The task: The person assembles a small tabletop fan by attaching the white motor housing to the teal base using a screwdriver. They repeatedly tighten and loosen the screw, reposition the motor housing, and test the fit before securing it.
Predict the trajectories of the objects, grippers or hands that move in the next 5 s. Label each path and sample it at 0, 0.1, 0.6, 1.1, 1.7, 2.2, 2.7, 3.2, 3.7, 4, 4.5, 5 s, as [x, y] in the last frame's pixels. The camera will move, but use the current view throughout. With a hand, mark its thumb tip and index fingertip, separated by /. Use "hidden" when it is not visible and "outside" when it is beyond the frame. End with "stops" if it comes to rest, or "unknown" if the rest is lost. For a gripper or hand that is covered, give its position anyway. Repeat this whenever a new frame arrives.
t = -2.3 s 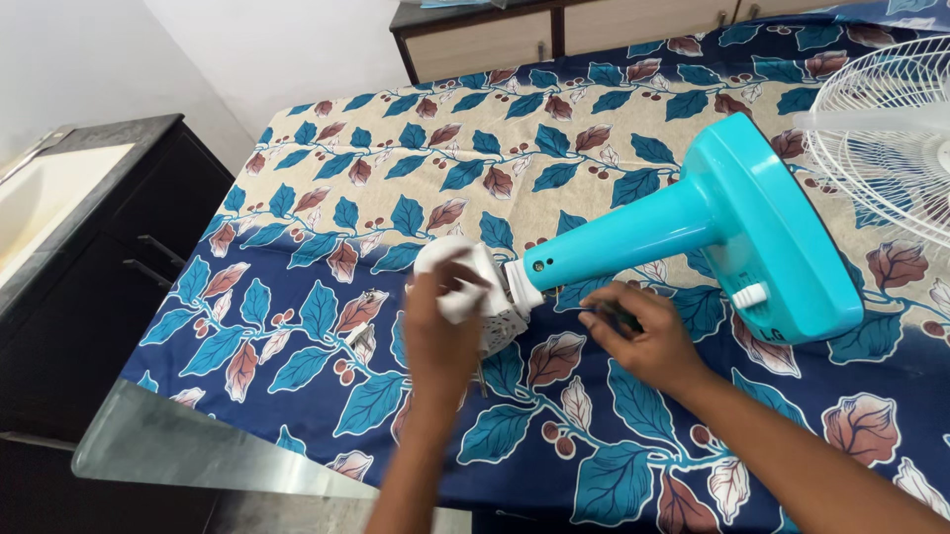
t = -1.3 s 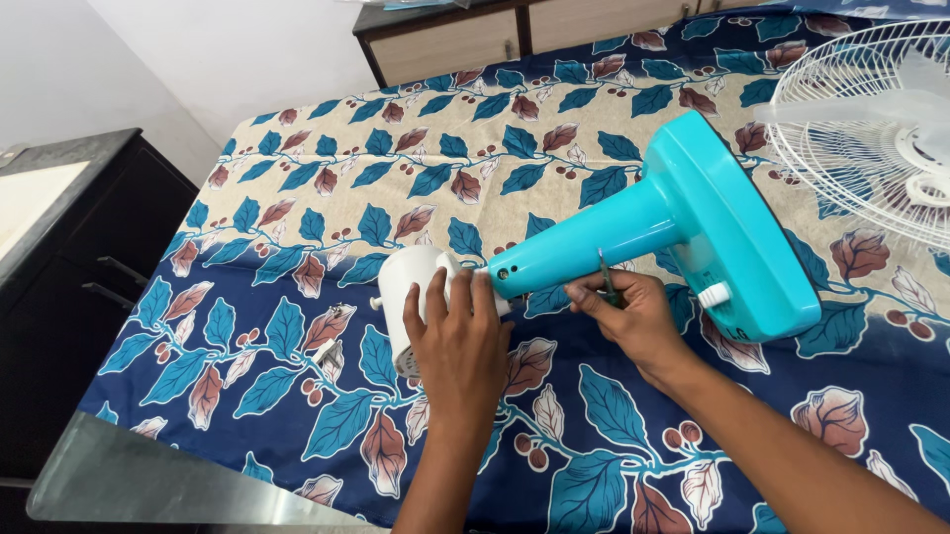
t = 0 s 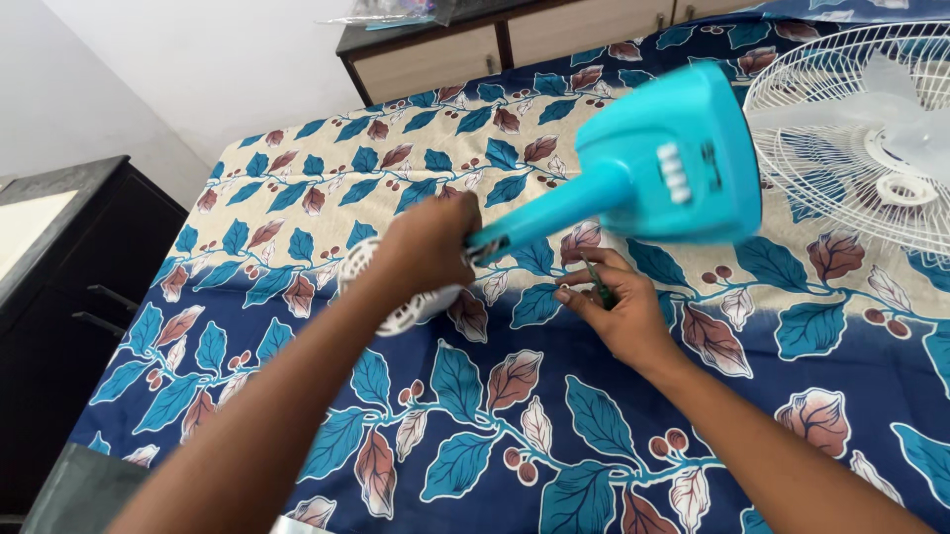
teal fan stand with white motor housing: [572, 203] [565, 193] [565, 183] [566, 197] stops
green-handled screwdriver: [598, 282] [599, 282] [591, 284] [545, 259] [544, 265] [557, 277] [545, 279] [550, 278] [550, 278] [546, 270] stops
left hand: [466, 278]/[467, 229] [461, 259]/[469, 213] [461, 248]/[467, 202] [470, 268]/[476, 221] [477, 271]/[477, 225] [475, 271]/[477, 225] [478, 269]/[478, 224] [481, 270]/[480, 225] [485, 271]/[481, 225] [492, 278]/[480, 225] [483, 272]/[482, 226] [483, 272]/[481, 227]
right hand: [562, 299]/[561, 286] [559, 296]/[559, 284] [545, 301]/[558, 295] [497, 264]/[508, 261] [497, 265]/[505, 263] [515, 272]/[514, 273] [512, 263]/[508, 262] [512, 262]/[512, 255] [505, 267]/[510, 260] [505, 258]/[503, 271] [511, 261]/[513, 274] [514, 269]/[506, 272]

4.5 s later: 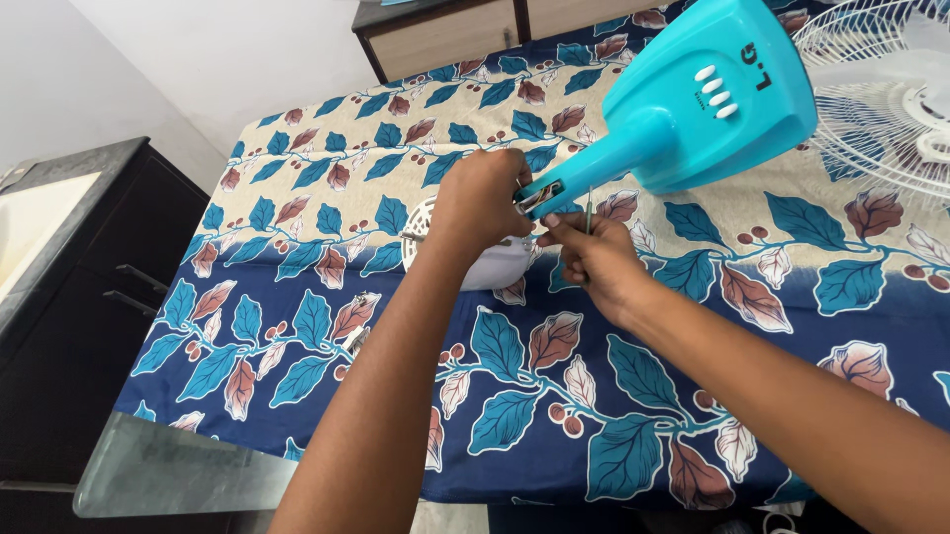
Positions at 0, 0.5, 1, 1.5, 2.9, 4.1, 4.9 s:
green-handled screwdriver: [588, 223] [590, 221] [788, 261] [807, 255] [685, 241] [603, 213] [581, 228]
right hand: [551, 218]/[551, 233] [554, 227]/[544, 231] [767, 267]/[760, 243] [785, 266]/[783, 252] [669, 251]/[677, 240] [569, 228]/[576, 219] [557, 211]/[550, 226]

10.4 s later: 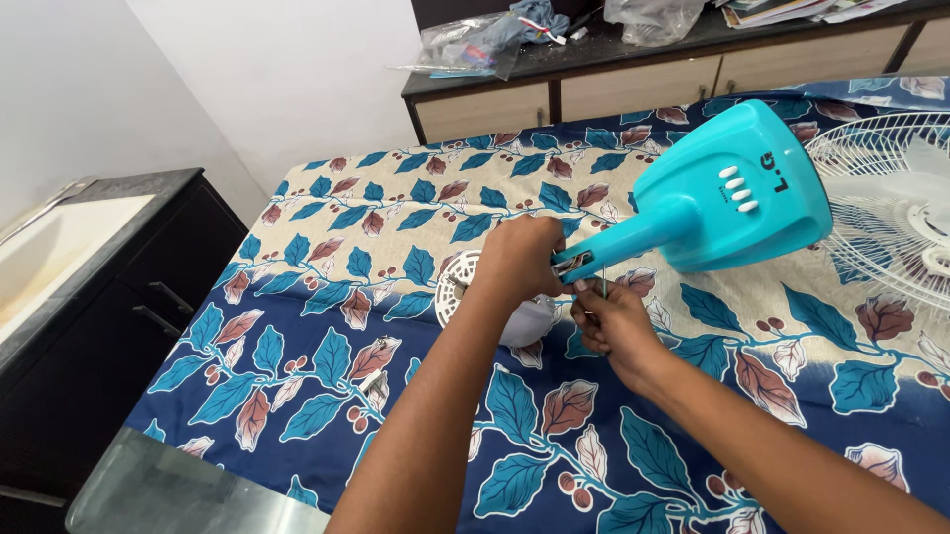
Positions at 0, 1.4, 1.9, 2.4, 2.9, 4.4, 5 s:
green-handled screwdriver: [604, 286] [596, 288] [608, 290] [606, 287] [600, 287] [598, 317] [625, 318]
right hand: [579, 285]/[573, 298] [577, 286]/[570, 297] [573, 292]/[573, 296] [569, 285]/[565, 292] [569, 283]/[563, 294] [581, 287]/[573, 295] [617, 333]/[612, 317]

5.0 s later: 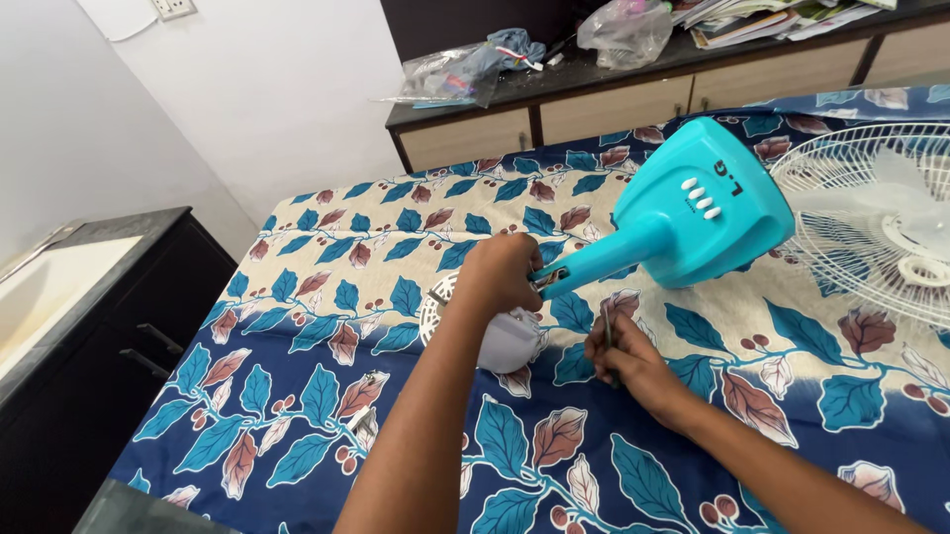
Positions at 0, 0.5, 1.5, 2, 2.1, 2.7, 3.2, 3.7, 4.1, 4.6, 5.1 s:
teal fan stand with white motor housing: [609, 255] [608, 257] [645, 300] [672, 314] [674, 316] [671, 324] [659, 319] [657, 307] [661, 296] [655, 306] [653, 321]
green-handled screwdriver: [609, 341] [609, 340] [638, 321] [618, 320] [633, 331] [644, 358] [601, 376] [594, 369] [586, 341] [602, 284] [593, 299]
left hand: [532, 312]/[534, 271] [531, 308]/[534, 271] [573, 345]/[571, 341] [591, 423]/[578, 389] [569, 449]/[532, 395] [506, 376]/[499, 304] [448, 312]/[463, 307] [459, 327]/[484, 318] [481, 315]/[476, 299] [585, 389]/[574, 320] [579, 397]/[572, 330]
right hand: [601, 357]/[596, 341] [602, 355]/[593, 335] [631, 333]/[643, 294] [610, 334]/[602, 314] [619, 338]/[613, 330] [620, 373]/[624, 363] [614, 417]/[585, 354] [610, 401]/[582, 337] [601, 372]/[581, 309] [600, 305]/[585, 291] [592, 314]/[585, 273]

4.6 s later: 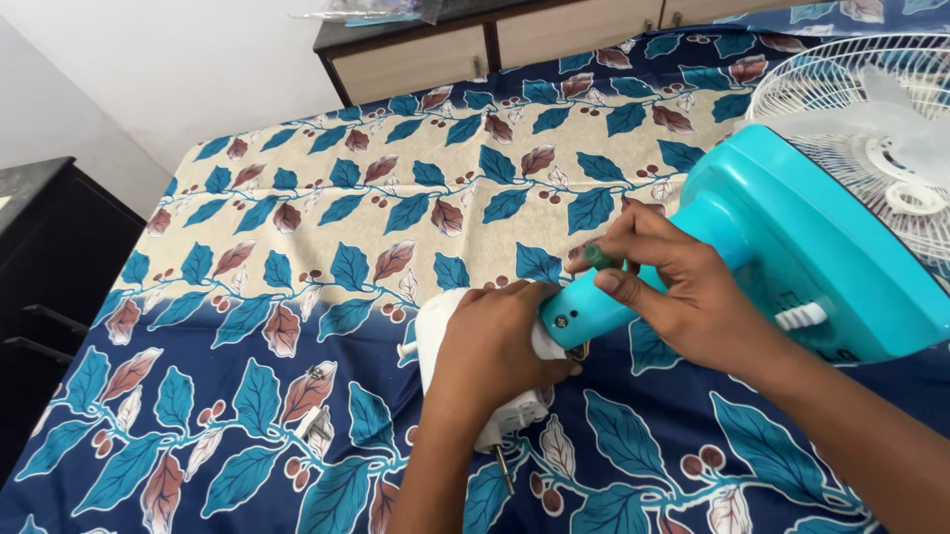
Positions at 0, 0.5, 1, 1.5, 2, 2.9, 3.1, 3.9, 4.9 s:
teal fan stand with white motor housing: [653, 274] [650, 292] [644, 283] [649, 295] [647, 296] [706, 257] [711, 253] [715, 249] [718, 243]
green-handled screwdriver: [597, 258] [587, 278] [572, 292] [566, 310] [568, 319] hidden hidden hidden hidden
left hand: [572, 375]/[556, 295] [566, 385]/[555, 306] [567, 390]/[552, 312] [566, 389]/[553, 314] [567, 386]/[544, 323] [566, 388]/[546, 331] [566, 386]/[540, 328] [567, 389]/[550, 321] [570, 390]/[551, 328]
right hand: [595, 286]/[575, 266] [585, 298]/[575, 245] [575, 306]/[569, 268] [566, 323]/[555, 286] [550, 335]/[580, 299] [597, 341]/[549, 324] [553, 331]/[588, 291] [559, 341]/[562, 288] [577, 333]/[599, 283]

